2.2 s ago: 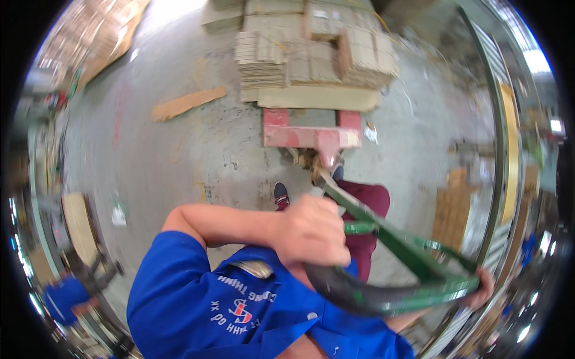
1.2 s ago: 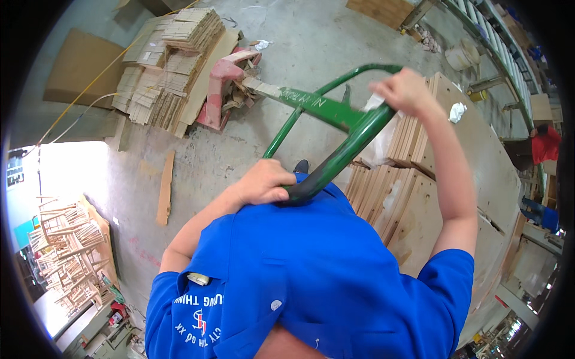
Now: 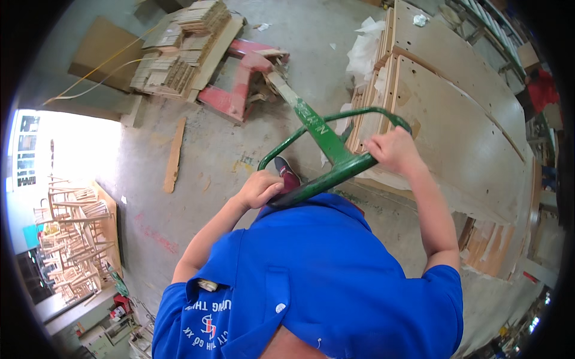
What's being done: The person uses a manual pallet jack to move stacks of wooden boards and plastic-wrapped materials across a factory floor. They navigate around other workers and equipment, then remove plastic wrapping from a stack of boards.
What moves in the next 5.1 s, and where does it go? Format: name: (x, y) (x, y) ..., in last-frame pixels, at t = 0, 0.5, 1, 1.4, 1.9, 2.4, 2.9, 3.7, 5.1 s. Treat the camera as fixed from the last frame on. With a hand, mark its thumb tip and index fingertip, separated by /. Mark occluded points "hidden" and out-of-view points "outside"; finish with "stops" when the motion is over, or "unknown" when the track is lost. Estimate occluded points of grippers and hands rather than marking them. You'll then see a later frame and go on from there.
red pallet jack with green handle: (274, 81) (272, 126) (315, 101) (326, 89) (347, 98) (381, 131) (337, 162) (285, 177) (295, 309)
left hand: (284, 189)/(279, 193) (314, 213)/(309, 213) (383, 156)/(364, 150) (417, 141)/(394, 140) (467, 114)/(446, 115) (433, 62)/(407, 70) outside/(285, 25) (195, 68)/(226, 77) (216, 320)/(206, 314)
right hand: (373, 142)/(381, 150) (397, 161)/(407, 168) (420, 63)/(426, 72) (418, 81)/(428, 78) (444, 53)/(449, 54) (458, 23)/(435, 3) (444, 22)/(448, 24) (378, 160)/(427, 153) (255, 350)/(276, 345)

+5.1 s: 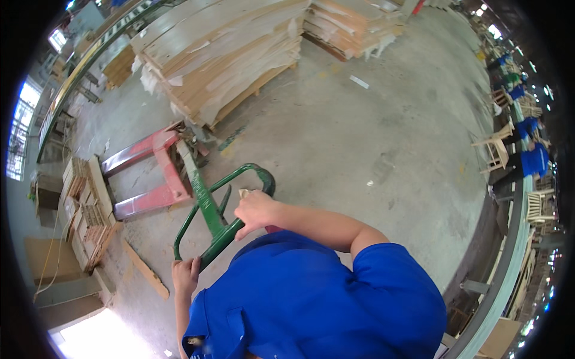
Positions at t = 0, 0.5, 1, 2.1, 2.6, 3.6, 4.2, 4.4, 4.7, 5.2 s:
red pallet jack with green handle: (183, 151) (219, 138) (300, 143) (460, 156) (477, 152) (506, 135) (515, 113) (515, 109) (515, 109) (517, 99)
left hand: (198, 259)/(196, 270) (260, 257)/(258, 271) (354, 239)/(348, 252) (458, 213)/(455, 226) (480, 201)/(478, 211) (508, 143)/(507, 148) (522, 138)/(520, 138) (529, 148)/(526, 146) (531, 142)/(528, 141) (525, 114)/(522, 117)
right hand: (242, 240)/(254, 218) (315, 214)/(315, 188) (389, 187)/(379, 168) (482, 156)/(476, 148) (491, 155)/(486, 149) (500, 115)/(496, 110) (512, 103)/(509, 101) (516, 103)/(515, 100) (519, 100)/(518, 98) (514, 86)/(513, 86)

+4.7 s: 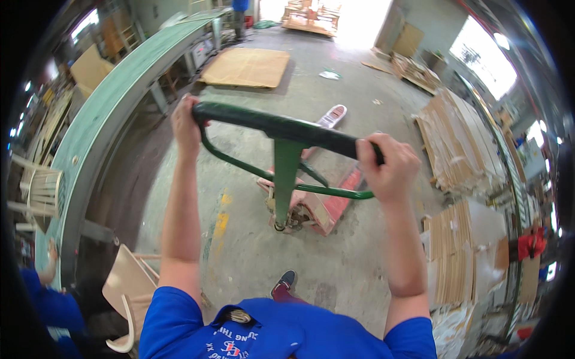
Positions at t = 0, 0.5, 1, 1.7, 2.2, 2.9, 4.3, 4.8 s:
red pallet jack with green handle: (292, 197) (275, 308) (344, 335) (238, 277) (181, 196) (190, 102) (312, 43) (347, 45)
left hand: (184, 95)/(201, 104) (148, 295)/(166, 271) outside (167, 344)/(133, 325) (71, 172)/(78, 164) (146, 49)/(156, 53) (308, 14)/(313, 22) (351, 20)/(354, 27)
right hand: (364, 142)/(372, 145) (405, 235)/(404, 225) (427, 207)/(408, 195) (263, 119)/(260, 124) (160, 91)/(167, 95) (180, 50)/(193, 49) (358, 31)/(357, 36) (394, 40)/(391, 45)

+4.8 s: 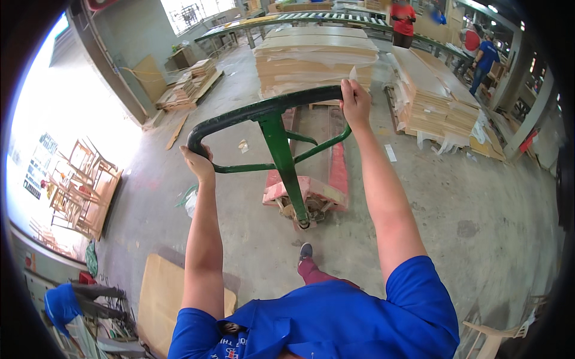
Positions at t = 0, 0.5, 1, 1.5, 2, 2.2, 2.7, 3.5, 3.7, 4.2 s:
red pallet jack with green handle: (301, 193) (279, 114) (277, 77) (282, 74) (294, 75) (299, 82) (299, 85) (290, 80) (288, 81) (297, 87)
left hand: (180, 146)/(202, 146) (203, 79)/(216, 83) (240, 49)/(251, 51) (243, 92)/(246, 101) (250, 102)/(243, 108) (249, 119)/(242, 125) (252, 114)/(246, 122) stops
right hand: (344, 80)/(344, 93) (311, 54)/(313, 62) (326, 32)/(325, 40) (318, 90)/(321, 97) (316, 95)/(319, 103) (309, 111)/(317, 119) (354, 102)/(353, 105) (439, 94)/(437, 100) (441, 94)/(441, 101) (421, 73)/(421, 74)

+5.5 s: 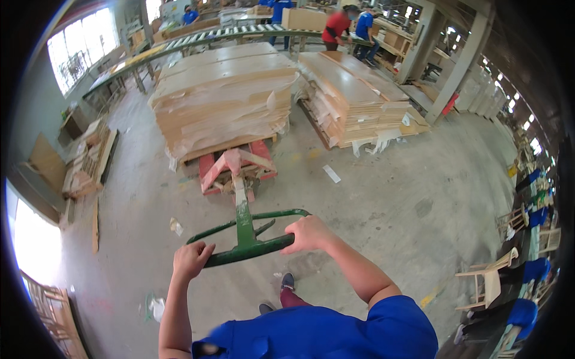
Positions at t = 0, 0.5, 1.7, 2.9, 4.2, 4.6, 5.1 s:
red pallet jack with green handle: (237, 180) (233, 196) (240, 179) (244, 179) (236, 185) stops
left hand: (213, 247)/(205, 256) (233, 275)/(226, 279) (259, 310)/(251, 314) (240, 286)/(235, 291) (244, 275)/(242, 279) (267, 311)/(263, 315) (261, 301)/(256, 305)
right hand: (286, 253)/(297, 240) (296, 280)/(301, 268) (304, 306)/(307, 297) (298, 286)/(300, 276) (301, 273)/(303, 263) (301, 309)/(304, 302) (304, 297)/(308, 289)

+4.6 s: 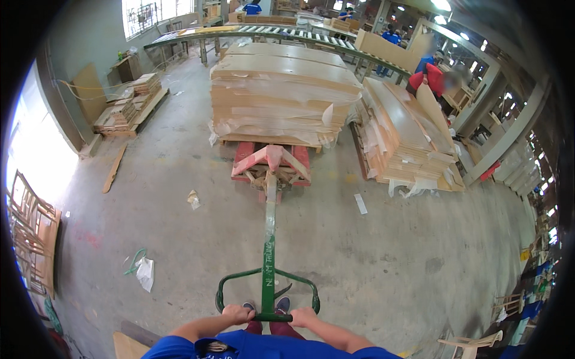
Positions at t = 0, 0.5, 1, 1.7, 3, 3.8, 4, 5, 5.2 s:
left hand: (255, 313)/(249, 314) (255, 301)/(248, 303) (253, 271)/(246, 276) (251, 286)/(244, 287) (247, 284)/(240, 284) (254, 298)/(246, 299) (260, 309)/(252, 313) (259, 291)/(252, 296) (262, 305)/(256, 309)
right hand: (289, 322)/(294, 317) (298, 313)/(304, 306) (305, 290)/(310, 281) (299, 300)/(305, 290) (295, 299)/(300, 291) (294, 310)/(299, 303) (291, 322)/(294, 316) (298, 305)/(304, 297) (291, 319)/(296, 313)

